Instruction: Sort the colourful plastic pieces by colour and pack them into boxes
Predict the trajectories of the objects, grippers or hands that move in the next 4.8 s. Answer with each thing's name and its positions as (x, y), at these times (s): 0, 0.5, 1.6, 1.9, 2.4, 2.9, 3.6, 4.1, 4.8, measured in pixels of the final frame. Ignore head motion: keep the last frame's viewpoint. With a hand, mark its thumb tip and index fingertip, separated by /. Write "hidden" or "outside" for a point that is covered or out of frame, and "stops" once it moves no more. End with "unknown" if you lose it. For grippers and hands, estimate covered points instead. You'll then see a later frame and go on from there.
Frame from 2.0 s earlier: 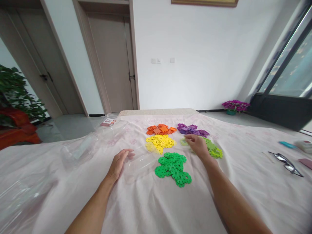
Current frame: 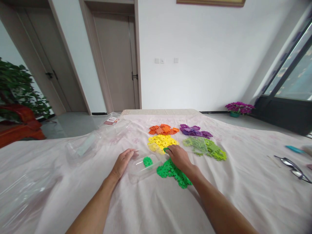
green snowflake piece: (167, 151) (152, 160) hidden hidden hidden hidden hidden hidden hidden
green snowflake piece: hidden hidden hidden hidden hidden (168, 148) (155, 161) (155, 161) hidden
green snowflake piece: hidden hidden hidden hidden hidden hidden hidden (170, 154) (160, 153)
right hand: (167, 151)/(168, 154) (161, 150)/(159, 149) (168, 147)/(165, 145) (164, 151)/(160, 146) (170, 168)/(168, 162) (168, 150)/(170, 150) (169, 156)/(168, 150) (171, 154)/(171, 156) (164, 146)/(160, 146)

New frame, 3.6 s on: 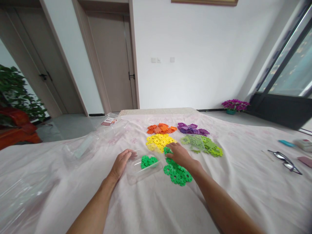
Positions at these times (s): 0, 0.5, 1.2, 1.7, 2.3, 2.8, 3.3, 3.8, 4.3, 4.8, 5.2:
green snowflake piece: hidden (168, 152) (158, 152) hidden hidden hidden hidden hidden hidden hidden hidden
green snowflake piece: hidden hidden hidden hidden (172, 155) (171, 155) (153, 158) hidden hidden hidden hidden
right hand: (167, 154)/(166, 148) (169, 153)/(169, 154) (162, 144)/(158, 145) (175, 153)/(177, 153) (175, 157)/(173, 153) (175, 156)/(172, 153) (158, 152)/(157, 145) (176, 173)/(171, 163) (176, 171)/(170, 162) (172, 171)/(166, 164) (172, 157)/(170, 155)

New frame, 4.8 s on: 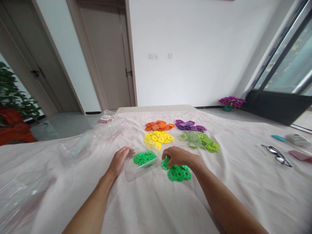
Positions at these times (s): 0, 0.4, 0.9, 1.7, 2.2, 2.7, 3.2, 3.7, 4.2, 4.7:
right hand: (170, 167)/(163, 160) (169, 153)/(167, 151) (169, 153)/(166, 149) (173, 185)/(168, 165) (165, 165)/(163, 153) (175, 163)/(173, 157) (174, 163)/(170, 157) (173, 153)/(171, 149) (169, 153)/(166, 147) (180, 161)/(176, 155)

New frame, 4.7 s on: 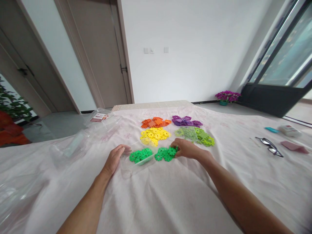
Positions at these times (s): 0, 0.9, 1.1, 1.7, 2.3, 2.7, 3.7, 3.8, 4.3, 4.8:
bunch of green snowflake pieces: (173, 151) (169, 139) (158, 141) hidden hidden hidden hidden hidden hidden hidden
green snowflake piece: hidden hidden hidden hidden hidden hidden hidden (166, 159) (161, 144) hidden
right hand: (176, 156)/(172, 150) (169, 139)/(170, 137) (159, 139)/(160, 138) (173, 143)/(172, 143) (174, 149)/(173, 146) (174, 149)/(174, 146) (168, 160)/(164, 151) (169, 161)/(164, 151) (162, 147)/(165, 145) (162, 147)/(160, 144)

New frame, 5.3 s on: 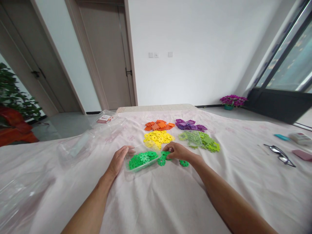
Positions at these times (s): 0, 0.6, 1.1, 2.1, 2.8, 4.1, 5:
green snowflake piece: (166, 155) (164, 141) hidden hidden hidden hidden hidden
green snowflake piece: hidden (166, 155) (166, 155) (166, 145) hidden hidden hidden
right hand: (168, 158)/(164, 154) (164, 144)/(165, 142) (166, 155)/(162, 145) (169, 146)/(165, 142) (182, 162)/(176, 155) (159, 148)/(156, 138) (188, 145)/(181, 142)

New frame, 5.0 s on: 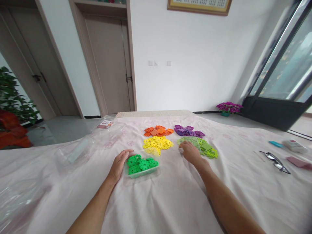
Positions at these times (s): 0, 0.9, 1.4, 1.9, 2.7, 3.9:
clear plastic lid: (190, 146) (186, 147) (185, 147) (159, 150) (142, 162) (142, 161)
left hand: (129, 152)/(133, 152) (130, 154)/(133, 152) (130, 154)/(133, 152) (130, 153)/(133, 152) (131, 155)/(132, 152) (130, 171)/(129, 167)
right hand: (187, 151)/(180, 148) (180, 153)/(175, 144) (181, 152)/(175, 147) (168, 153)/(162, 150) (156, 151)/(152, 146) (153, 150)/(153, 153)

